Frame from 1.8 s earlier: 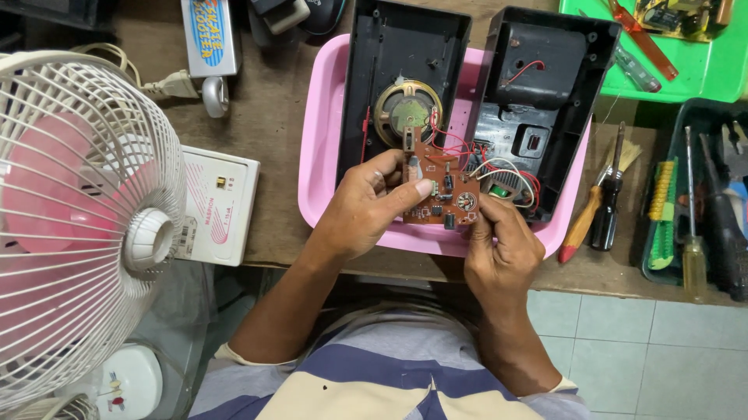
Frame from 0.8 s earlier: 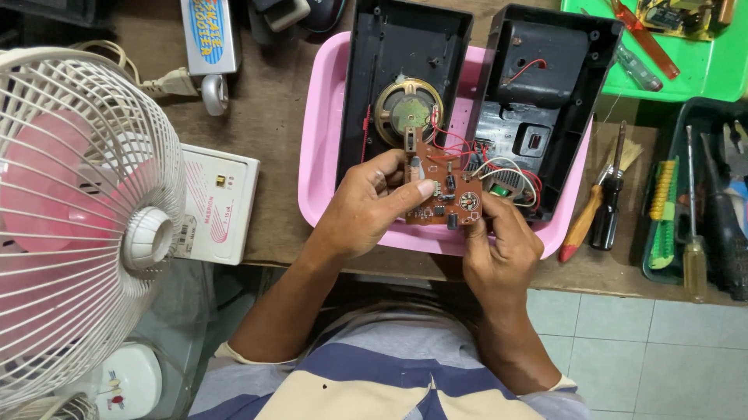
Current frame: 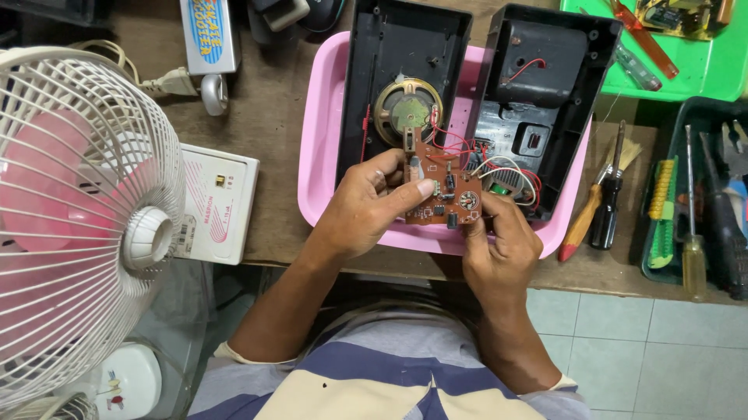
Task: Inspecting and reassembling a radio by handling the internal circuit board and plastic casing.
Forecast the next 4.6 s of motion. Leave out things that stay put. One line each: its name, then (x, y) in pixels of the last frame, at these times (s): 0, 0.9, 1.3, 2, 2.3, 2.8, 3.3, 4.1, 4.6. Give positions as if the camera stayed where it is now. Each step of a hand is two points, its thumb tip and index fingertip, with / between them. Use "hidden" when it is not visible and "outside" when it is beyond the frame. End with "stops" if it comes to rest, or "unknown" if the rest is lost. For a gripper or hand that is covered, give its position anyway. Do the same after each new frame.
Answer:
brown radio circuit board: (443, 189) (442, 189) (441, 187) (413, 187) (411, 187) (418, 186) (416, 188) (417, 183) (419, 182)
black-handled screwdriver: (610, 195) (610, 195) (610, 195) (621, 189) (627, 182) (660, 146) (644, 180) stops
left hand: (434, 185)/(435, 176) (434, 182)/(437, 174) (434, 183)/(436, 165) (405, 194)/(397, 185) (402, 198)/(403, 177) (409, 190)/(411, 171) (409, 192)/(408, 175) stops
right hand: (473, 203)/(469, 196) (467, 208)/(482, 183) (458, 220)/(489, 178) (615, 216)/(635, 206) (585, 208)/(602, 197) (612, 154)/(620, 154) (670, 123)/(670, 114) (721, 185)/(729, 179) (717, 105)/(725, 98)

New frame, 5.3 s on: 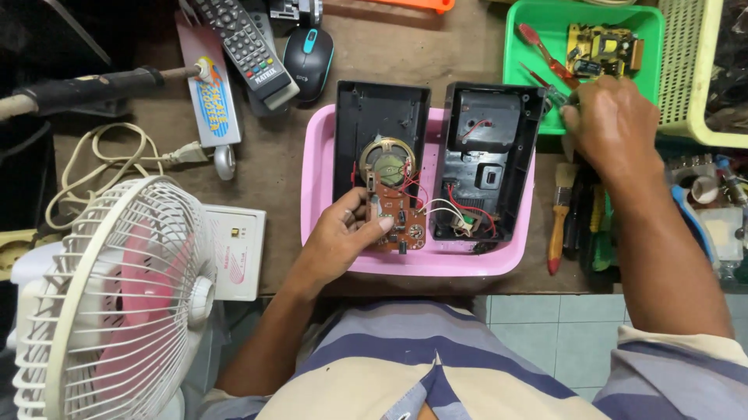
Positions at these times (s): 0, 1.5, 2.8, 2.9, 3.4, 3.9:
clear and red tester screwdriver: (553, 93) (512, 238) stops
left hand: (391, 221)/(383, 218) (400, 221)/(399, 205) stops
right hand: (567, 111)/(587, 109) (583, 242)/(537, 236) stops

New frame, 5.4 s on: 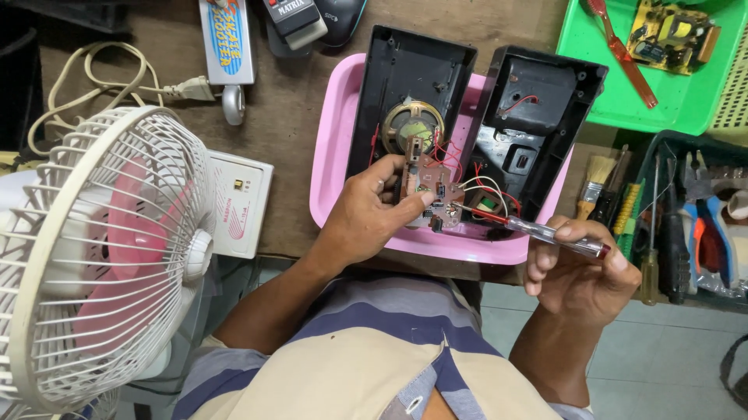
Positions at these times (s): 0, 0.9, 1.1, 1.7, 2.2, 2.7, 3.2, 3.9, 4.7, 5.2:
right hand: (610, 252)/(561, 237) (623, 267)/(572, 246) (610, 266)/(563, 247) (604, 266)/(558, 247) (605, 265)/(559, 246) (612, 261)/(563, 243) (615, 265)/(565, 246) (606, 261)/(557, 243) (608, 264)/(558, 246) (613, 267)/(561, 250)

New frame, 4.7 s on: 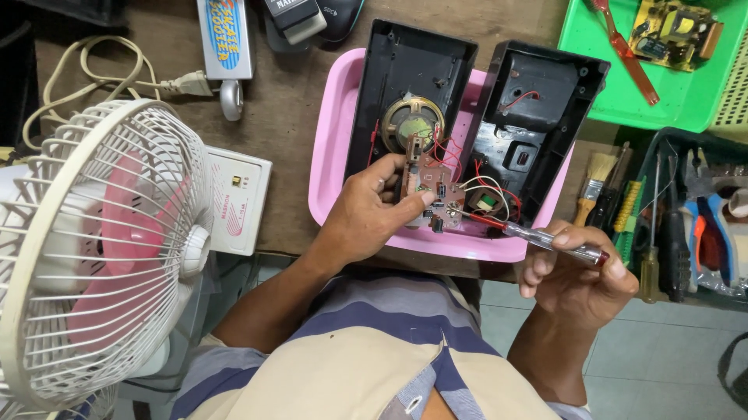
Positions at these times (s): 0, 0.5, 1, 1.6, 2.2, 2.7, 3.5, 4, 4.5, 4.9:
brown radio circuit board: (431, 192) (431, 191) (424, 191) (420, 187) (417, 189) (421, 198) (424, 203) (421, 208) stops
clear and red tester screwdriver: (532, 236) (537, 239) (656, 227) (594, 169) (580, 170) stops
left hand: (430, 194)/(429, 178) (429, 192)/(430, 175) (422, 193)/(423, 170) (416, 193)/(416, 168) (414, 192)/(414, 169) (418, 202)/(419, 176) (420, 204)/(418, 187) (423, 217)/(417, 188) (410, 200)/(411, 197) (409, 198)/(410, 209)
right hand: (609, 262)/(558, 243) (614, 264)/(562, 247) (720, 285)/(684, 244) (599, 204)/(598, 170) (585, 224)/(584, 208) outside (417, 342)/(422, 342) (427, 236)/(436, 222) (442, 223)/(444, 211) (445, 221)/(448, 210)

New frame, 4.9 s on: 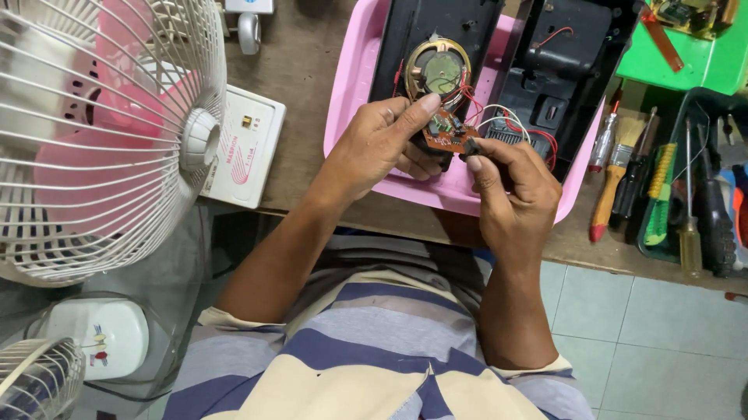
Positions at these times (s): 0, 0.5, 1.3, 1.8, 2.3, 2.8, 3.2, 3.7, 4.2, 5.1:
left hand: (442, 99)/(437, 134) (444, 93)/(437, 134) (447, 97)/(455, 110) (441, 119)/(454, 113) (449, 126)/(462, 110) (453, 126)/(460, 109) (457, 126)/(453, 119) (455, 127)/(449, 118) (450, 132)/(447, 113) (449, 133)/(449, 104)
right hand: (473, 154)/(476, 142) (473, 149)/(475, 136) (463, 163)/(492, 135) (464, 162)/(495, 124) (464, 162)/(496, 124) (463, 164)/(495, 126) (460, 164)/(492, 126) (458, 165)/(493, 125) (455, 166)/(491, 126) (475, 164)/(498, 136)

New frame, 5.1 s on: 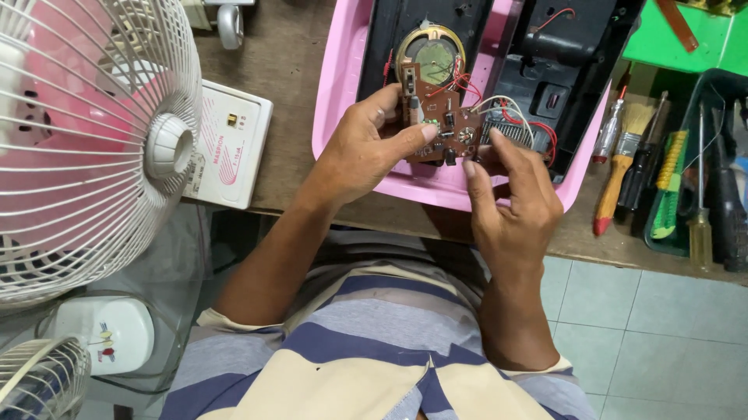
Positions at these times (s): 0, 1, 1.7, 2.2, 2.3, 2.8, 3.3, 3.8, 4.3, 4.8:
brown radio circuit board: (442, 124) (431, 127) (425, 127) stops
left hand: (440, 130)/(440, 99) (441, 130)/(445, 81) (442, 132)/(440, 75) (439, 134)/(439, 79) (437, 133)/(439, 76) (439, 132)/(439, 75) (440, 129)/(444, 77) (438, 136)/(445, 85) stops
right hand: (469, 161)/(493, 131) (426, 85)/(418, 71) (436, 80)/(419, 70) (425, 88)/(419, 80) (426, 86)/(418, 82) (419, 91)/(420, 82) (421, 82)/(419, 72) (431, 74)/(426, 79) (419, 93)/(429, 76) (423, 83)/(427, 81)

